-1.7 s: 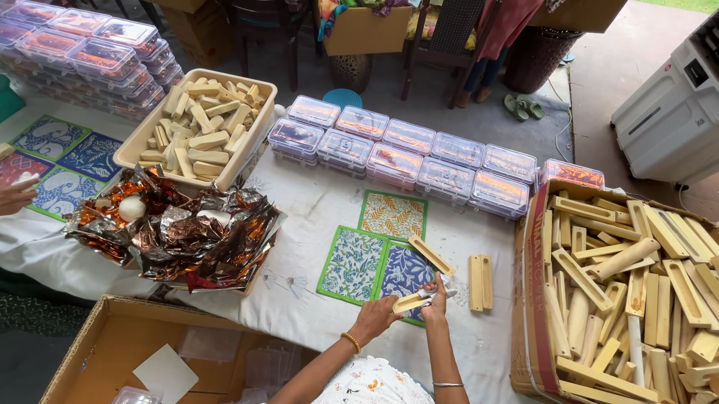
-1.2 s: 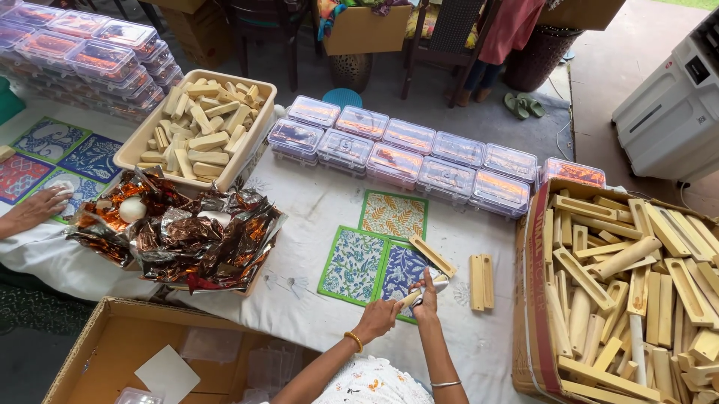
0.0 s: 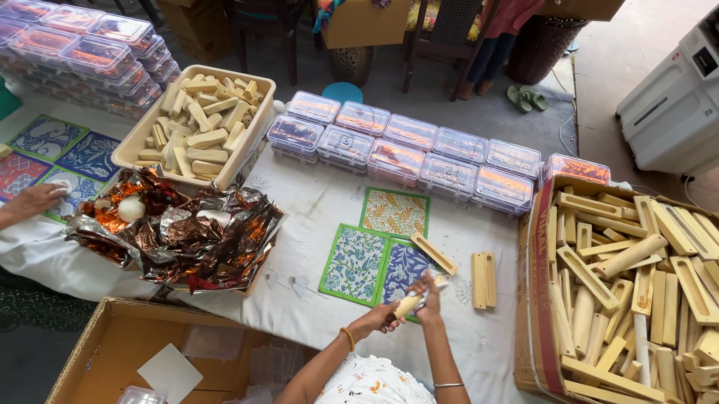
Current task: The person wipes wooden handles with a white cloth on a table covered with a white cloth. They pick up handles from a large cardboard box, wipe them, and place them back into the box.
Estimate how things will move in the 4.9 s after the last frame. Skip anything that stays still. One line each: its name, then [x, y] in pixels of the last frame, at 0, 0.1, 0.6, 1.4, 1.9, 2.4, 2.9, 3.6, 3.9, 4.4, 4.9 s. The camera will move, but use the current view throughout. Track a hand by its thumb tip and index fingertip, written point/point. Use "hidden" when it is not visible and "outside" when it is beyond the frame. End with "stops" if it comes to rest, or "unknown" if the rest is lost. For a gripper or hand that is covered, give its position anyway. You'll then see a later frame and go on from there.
slotted wooden handle: [412, 301] [411, 306] [410, 295] [416, 286] [409, 274] [426, 289] [415, 302] [393, 280] [394, 281] [399, 286] [403, 282]
white wiping cloth: [433, 287] [440, 293] [427, 285] [422, 285] [444, 292] [430, 284] [440, 289] [397, 286] [405, 288] [411, 291] [389, 283]
left hand: [399, 301]/[402, 323] [396, 303]/[399, 326] [398, 294]/[403, 317] [404, 289]/[404, 300] [393, 285]/[405, 299] [406, 297]/[406, 311] [402, 299]/[404, 311] [400, 276]/[399, 267] [398, 281]/[396, 274] [395, 280]/[397, 278] [386, 285]/[386, 281]
right hand: [425, 271]/[425, 280] [443, 271]/[441, 284] [425, 265]/[424, 278] [424, 264]/[422, 274] [454, 276]/[445, 276] [424, 270]/[424, 280] [440, 270]/[439, 281] [388, 291]/[397, 279] [400, 293]/[409, 284] [414, 295]/[419, 287] [398, 289]/[394, 278]

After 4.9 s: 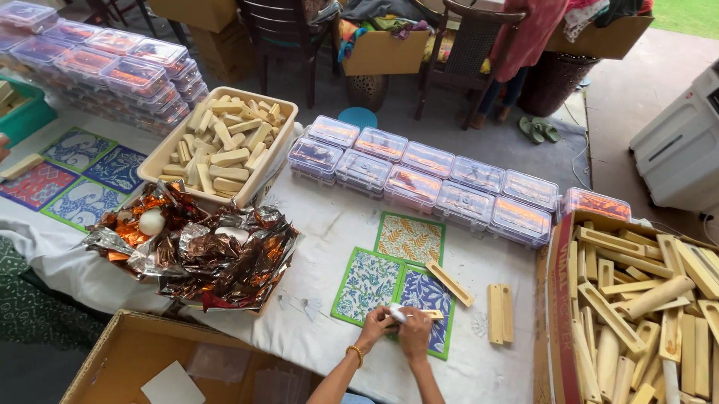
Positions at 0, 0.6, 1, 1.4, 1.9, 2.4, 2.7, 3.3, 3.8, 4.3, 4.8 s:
white wiping cloth: [399, 313] [400, 313] [422, 317] [389, 318] [415, 318] [438, 310] [399, 313] [413, 318] [444, 313] [409, 314] [440, 312]
left hand: [396, 315]/[396, 311] [392, 311]/[394, 302] [393, 314]/[397, 307] [384, 306]/[391, 305] [389, 306]/[398, 307] [394, 307]/[403, 307] [392, 304]/[401, 307] [392, 309]/[403, 310] stops
right hand: [408, 320]/[404, 308] [405, 317]/[408, 305] [424, 324]/[424, 312] [395, 323]/[396, 312] [416, 324]/[419, 314] [432, 317]/[438, 302] [390, 327]/[394, 306] [402, 327]/[407, 307] [434, 315]/[443, 300] [402, 323]/[401, 304] [427, 317]/[435, 299]

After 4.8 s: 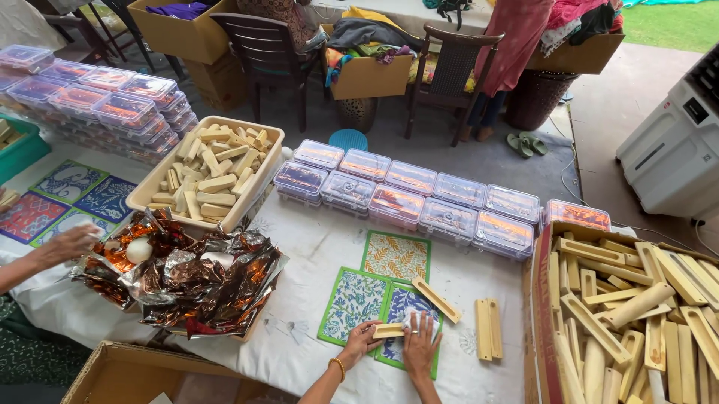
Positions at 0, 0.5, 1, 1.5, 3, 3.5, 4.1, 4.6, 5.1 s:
white wiping cloth: [419, 322] [398, 321] [386, 326] [386, 329] [403, 328] [391, 327] [401, 329] [411, 328] [424, 320]
left hand: [376, 324]/[383, 321] [377, 332]/[379, 322] [381, 336]/[381, 321] [382, 334]/[381, 321] [367, 319]/[369, 315] [377, 320]/[378, 314] [378, 322]/[379, 317] [374, 316]/[376, 309] [398, 332]/[390, 344]
right hand: [407, 327]/[414, 309] [390, 329]/[392, 310] [381, 333]/[384, 315] [394, 334]/[388, 323] [406, 331]/[406, 321] [399, 328]/[394, 321] [403, 332]/[399, 323] [414, 333]/[413, 321] [425, 323]/[425, 313]

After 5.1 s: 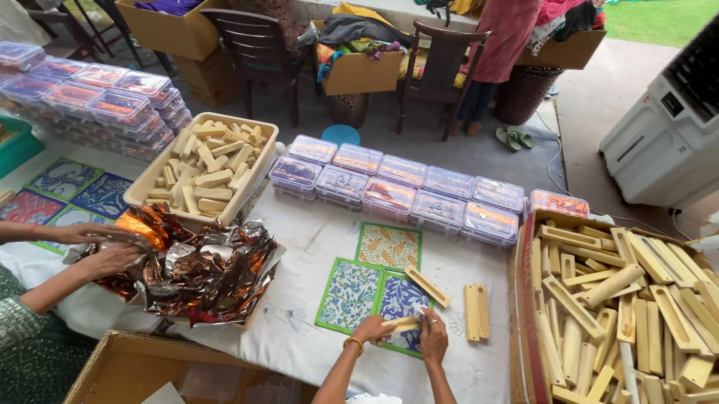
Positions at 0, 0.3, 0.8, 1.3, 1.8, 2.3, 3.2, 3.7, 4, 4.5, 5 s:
slotted wooden handle: [402, 324] [403, 313] [412, 320] [413, 317] [413, 323] [411, 311] [416, 328] [420, 339] [415, 327] [385, 304] [393, 308]
white wiping cloth: [421, 312] [418, 298] [431, 300] [433, 305] [437, 308] [439, 310] [419, 323] [456, 325] [436, 305] [453, 309] [397, 326]
left hand: [398, 325]/[390, 336] [402, 317]/[397, 323] [404, 321]/[404, 339] [407, 324]/[393, 328] [405, 323]/[404, 337] [400, 313]/[400, 335] [408, 334]/[398, 358] [408, 343]/[395, 360] [407, 332]/[396, 354] [380, 312]/[387, 330] [391, 319]/[392, 342]
right hand: [423, 315]/[423, 306] [412, 302]/[413, 290] [437, 285]/[425, 294] [440, 289]/[433, 298] [455, 296]/[432, 298] [449, 305]/[439, 295] [427, 304]/[422, 312] [461, 304]/[455, 317] [437, 293]/[433, 300] [440, 304]/[452, 306] [399, 303]/[381, 315]

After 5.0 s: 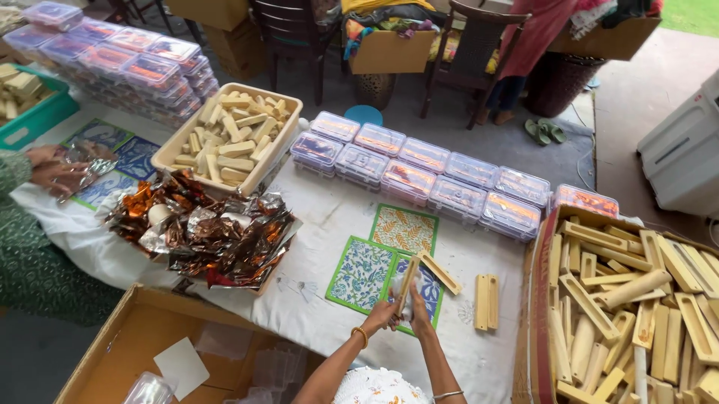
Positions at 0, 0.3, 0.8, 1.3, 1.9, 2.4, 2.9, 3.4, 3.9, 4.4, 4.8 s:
slotted wooden handle: [406, 286] [412, 313] [416, 314] [427, 305] [416, 293] [430, 304] [423, 306] [429, 304] [431, 305] [420, 314] [416, 290]
white wiping cloth: [409, 303] [444, 290] [443, 302] [447, 293] [419, 295] [435, 303] [453, 302] [462, 303] [433, 303] [444, 302] [469, 313]
left hand: [402, 296]/[401, 319] [404, 315]/[394, 337] [408, 314]/[404, 331] [415, 309]/[414, 325] [408, 306]/[405, 323] [415, 308]/[412, 326] [413, 303]/[407, 320] [420, 305]/[415, 304] [413, 312]/[412, 327] [406, 313]/[409, 330] [397, 304]/[404, 317]
right hand: [412, 281]/[393, 291] [439, 278]/[438, 287] [440, 285]/[436, 294] [430, 287]/[426, 290] [423, 285]/[407, 289] [441, 284]/[438, 290] [453, 283]/[450, 290] [462, 283]/[457, 291] [437, 285]/[433, 295] [448, 286]/[443, 300] [471, 302]/[466, 298]

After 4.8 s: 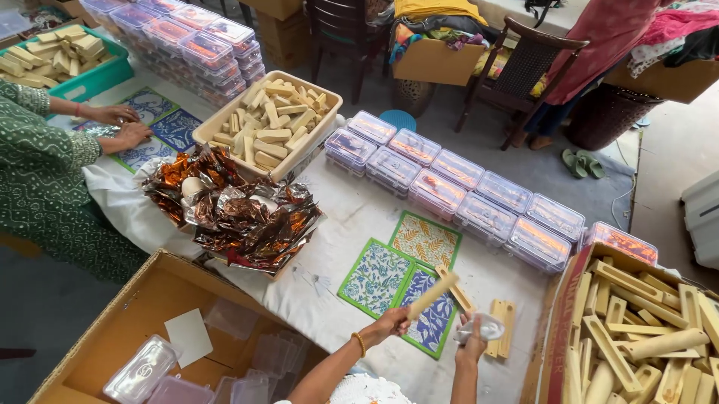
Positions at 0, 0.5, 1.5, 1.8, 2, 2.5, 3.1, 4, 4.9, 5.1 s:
slotted wooden handle: [430, 296] [447, 305] [444, 318] [433, 326] [435, 331] [412, 320] [418, 323] [413, 321] [424, 325] [415, 323]
white wiping cloth: [480, 329] [433, 320] [443, 322] [458, 318] [457, 333] [446, 318] [412, 299] [421, 326] [407, 328] [430, 328]
left hand: [410, 307]/[415, 321] [427, 318]/[420, 332] [424, 320]/[418, 336] [417, 324]/[409, 339] [418, 328]/[410, 342] [415, 329]/[407, 327] [405, 299]/[414, 317] [404, 304]/[408, 314] [402, 314]/[405, 318] [401, 313]/[405, 315]
right hand: [483, 318]/[479, 314] [432, 299]/[426, 303] [452, 298]/[450, 309] [463, 302]/[455, 313] [473, 312]/[463, 323] [438, 306]/[435, 318] [408, 304]/[414, 292] [419, 336]/[425, 323] [421, 339]/[415, 323] [438, 338]/[434, 322]

